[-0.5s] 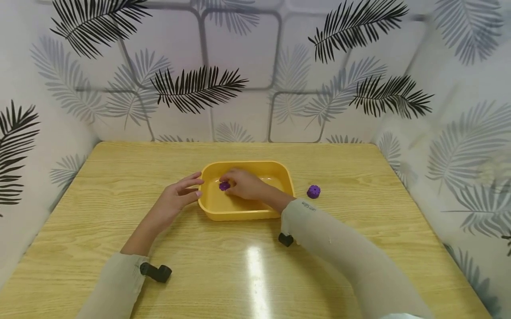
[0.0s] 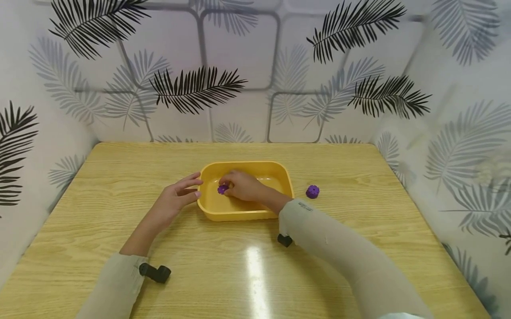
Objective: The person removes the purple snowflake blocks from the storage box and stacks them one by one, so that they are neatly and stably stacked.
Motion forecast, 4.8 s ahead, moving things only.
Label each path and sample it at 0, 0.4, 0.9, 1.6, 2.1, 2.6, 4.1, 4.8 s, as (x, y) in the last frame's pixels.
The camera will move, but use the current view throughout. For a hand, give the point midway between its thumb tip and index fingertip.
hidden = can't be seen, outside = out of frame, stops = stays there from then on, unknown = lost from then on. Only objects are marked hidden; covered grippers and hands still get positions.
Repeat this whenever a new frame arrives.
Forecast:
purple snowflake block: (223, 189) (224, 190) (225, 189) (224, 189) (224, 190) (225, 190) (293, 170) (315, 183)
right hand: (226, 187) (227, 188) (228, 189) (226, 189) (226, 189) (227, 191) (289, 170) (311, 181)

